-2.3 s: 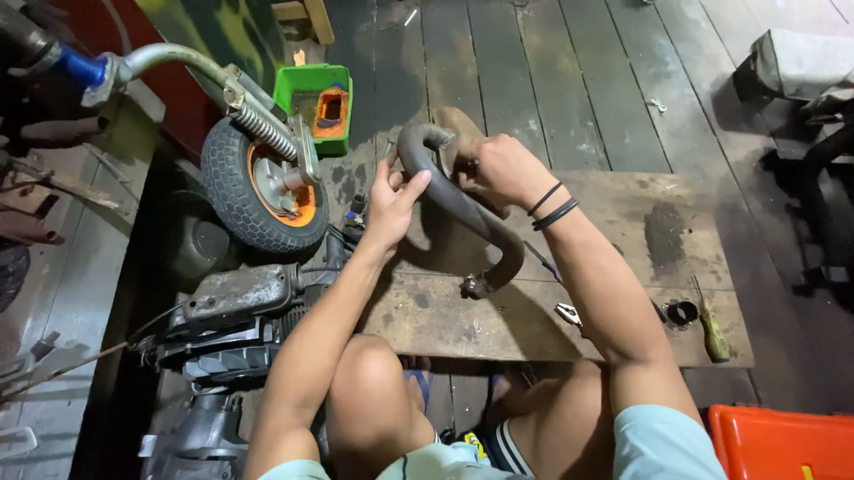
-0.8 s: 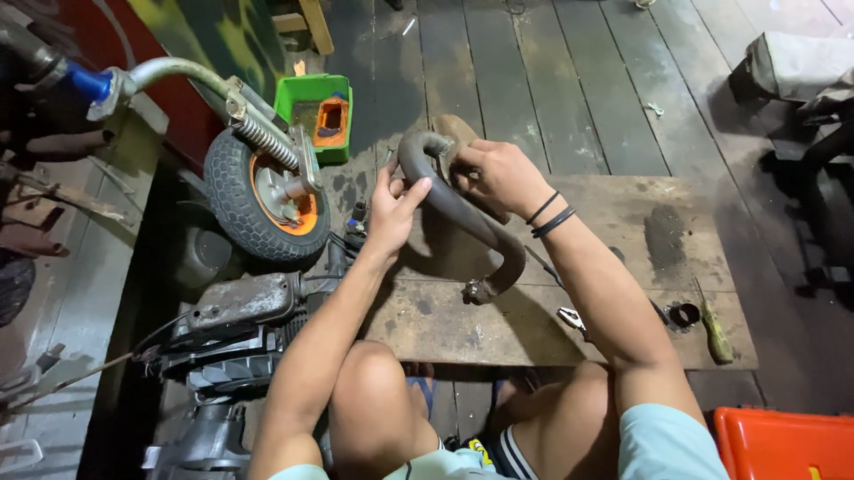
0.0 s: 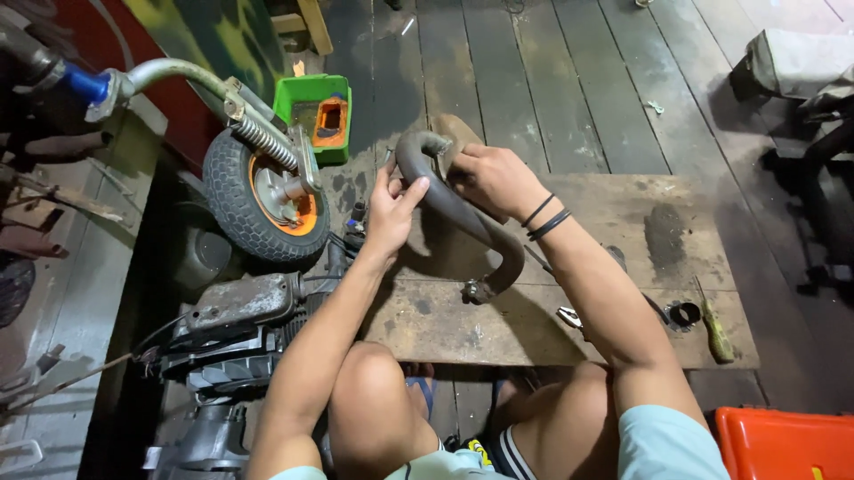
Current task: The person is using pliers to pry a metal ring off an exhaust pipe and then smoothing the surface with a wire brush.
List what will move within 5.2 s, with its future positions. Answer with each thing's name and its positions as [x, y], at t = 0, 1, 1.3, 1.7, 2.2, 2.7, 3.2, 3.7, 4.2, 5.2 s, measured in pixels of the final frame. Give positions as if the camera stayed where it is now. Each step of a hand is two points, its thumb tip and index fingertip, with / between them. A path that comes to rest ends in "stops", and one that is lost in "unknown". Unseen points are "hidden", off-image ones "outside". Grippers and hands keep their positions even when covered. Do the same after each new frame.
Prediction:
small scrap of sandpaper: [452, 175] [446, 155] [448, 167] [449, 156] [444, 159] [444, 159] hidden hidden hidden hidden

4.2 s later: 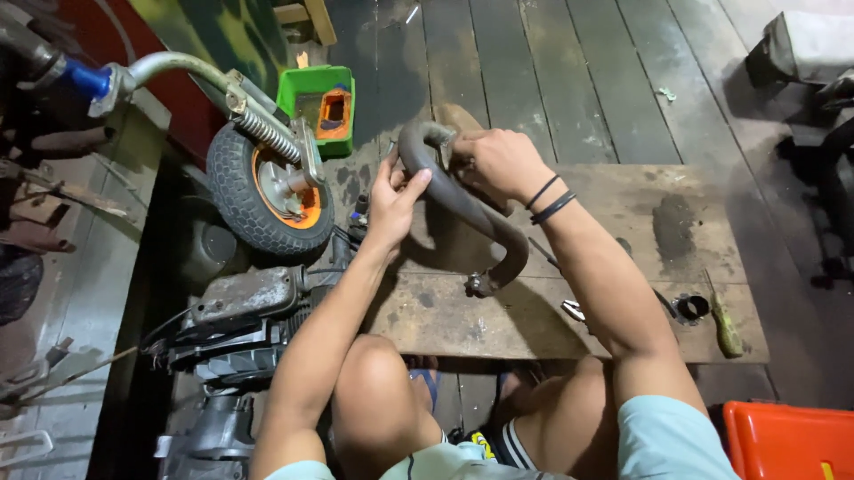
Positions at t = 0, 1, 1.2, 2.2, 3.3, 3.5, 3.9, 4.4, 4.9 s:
rusty exhaust muffler with curved pipe: [458, 191] [461, 194] [461, 192] [451, 190] [451, 190] [449, 193] [437, 189] [412, 199] [413, 203]
small scrap of sandpaper: hidden hidden hidden hidden hidden hidden [532, 189] [492, 213] [457, 244]
left hand: [426, 171]/[400, 147] [428, 174]/[400, 149] [427, 173]/[399, 148] [428, 170]/[399, 145] [424, 171]/[397, 149] [414, 172]/[391, 152] [387, 173]/[367, 165] [354, 215]/[331, 207] [359, 232]/[340, 221]
right hand: [469, 172]/[467, 158] [462, 172]/[465, 155] [463, 172]/[465, 156] [462, 171]/[459, 153] [464, 176]/[466, 164] [469, 183]/[468, 169] [532, 192]/[538, 185] [495, 220]/[487, 220] [458, 271]/[454, 247]

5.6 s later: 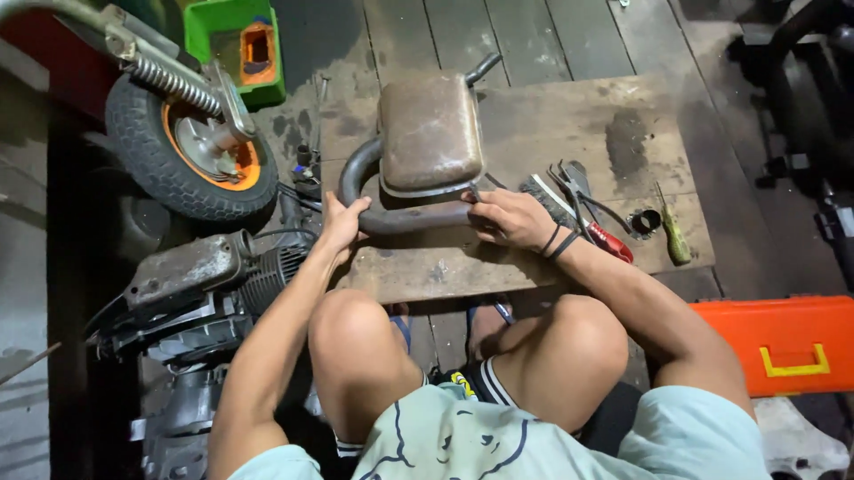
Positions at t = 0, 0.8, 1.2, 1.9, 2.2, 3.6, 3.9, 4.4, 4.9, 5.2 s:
rusty exhaust muffler with curved pipe: [420, 153] [438, 142] stops
black bent-nose pliers: [579, 196] [579, 196] [579, 196] [579, 196] [579, 196] [711, 201] [715, 195] [716, 196] [747, 203] [747, 203]
dark flat paintbrush: [578, 180] [578, 180] [578, 180] [578, 180] [578, 180] [578, 180] [578, 180] [578, 180] [587, 183] [613, 157]
yellow-green handled screwdriver: [674, 233] [674, 233] [674, 233] [681, 210] hidden [715, 221] stops
left hand: [367, 197]/[346, 192] [431, 161]/[421, 153] [553, 207]/[548, 192] [536, 194]/[541, 173] [534, 192]/[539, 174] [540, 197]/[547, 177] stops
right hand: [473, 229]/[469, 207] [611, 203]/[602, 187] [625, 240]/[621, 226] [687, 218]/[691, 212] [662, 203]/[666, 191] [688, 229]/[698, 223] [695, 219]/[711, 213] [696, 220]/[706, 212] [615, 209]/[622, 214] [630, 183]/[636, 187]

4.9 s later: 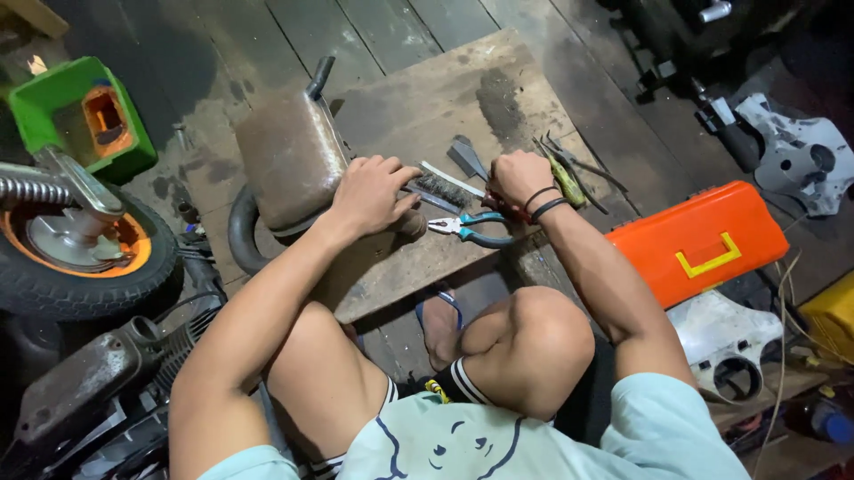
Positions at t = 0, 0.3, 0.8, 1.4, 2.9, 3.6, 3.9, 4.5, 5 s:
dark flat paintbrush: [470, 159] [479, 129] [526, 144] [583, 130] [490, 146] [495, 130] [443, 144] [470, 110] [460, 82]
left hand: [414, 198]/[416, 175] [415, 198]/[415, 174] [425, 202]/[426, 179] [424, 201]/[427, 178] [416, 196]/[417, 173] [412, 194]/[413, 172] [409, 191]/[409, 170] [396, 187]/[395, 165] [385, 182]/[381, 161]
right hand: [500, 178]/[508, 179] [498, 152]/[507, 153] [529, 182]/[550, 175] [581, 155]/[602, 144] [528, 165]/[531, 161] [523, 150]/[521, 152] [469, 165]/[471, 162] [492, 121]/[493, 128] [484, 95]/[487, 99]

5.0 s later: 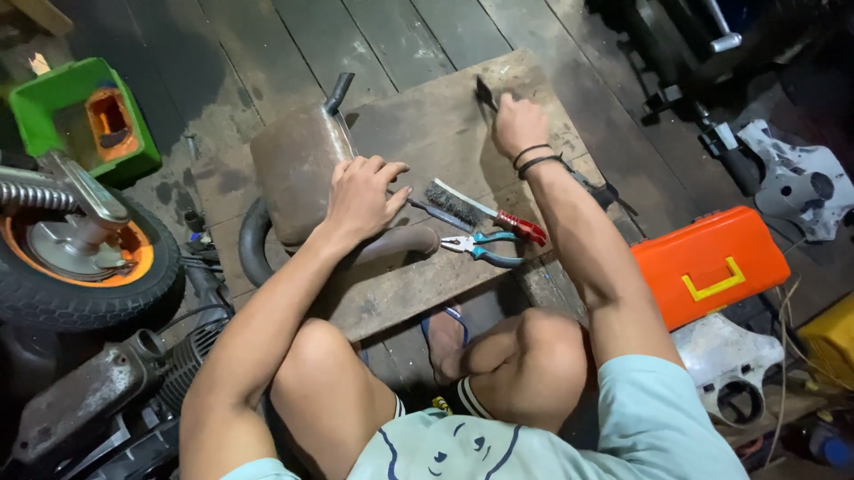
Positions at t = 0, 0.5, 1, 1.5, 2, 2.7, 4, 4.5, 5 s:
dark flat paintbrush: [487, 97] [499, 79] [516, 65] [518, 87] [507, 95] [556, 83] [565, 110] [569, 122] [562, 95]
right hand: [506, 111]/[509, 114] [512, 92]/[517, 99] [540, 85]/[542, 81] [557, 101]/[547, 90] [548, 101]/[535, 95] [591, 106]/[579, 91] [590, 153]/[586, 124] [591, 158]/[589, 132] [581, 130]/[582, 109]

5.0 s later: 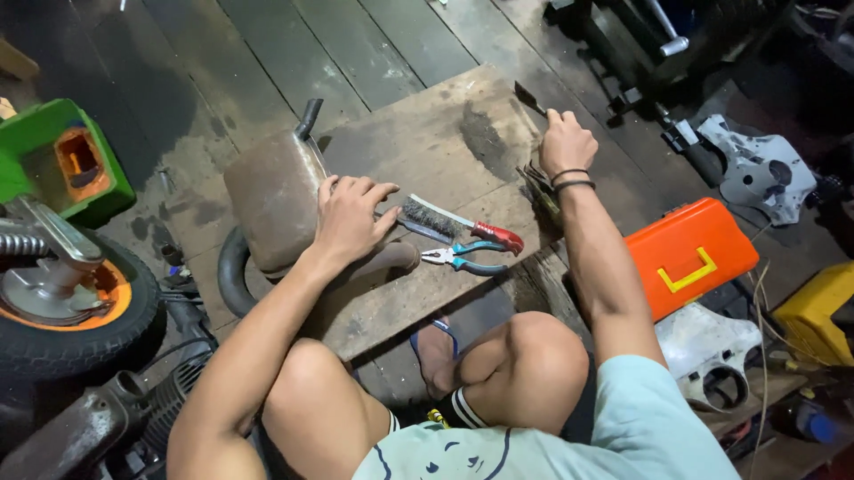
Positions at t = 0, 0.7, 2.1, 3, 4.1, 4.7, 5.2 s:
dark flat paintbrush: [531, 101] [486, 108] [502, 103] [541, 185] [518, 207] [526, 208] [576, 174]
right hand: [553, 134]/[551, 113] [534, 116]/[514, 107] [540, 121]/[526, 111] [583, 209]/[581, 200] [546, 231]/[558, 226] [556, 234]/[566, 226] [587, 205]/[593, 198]

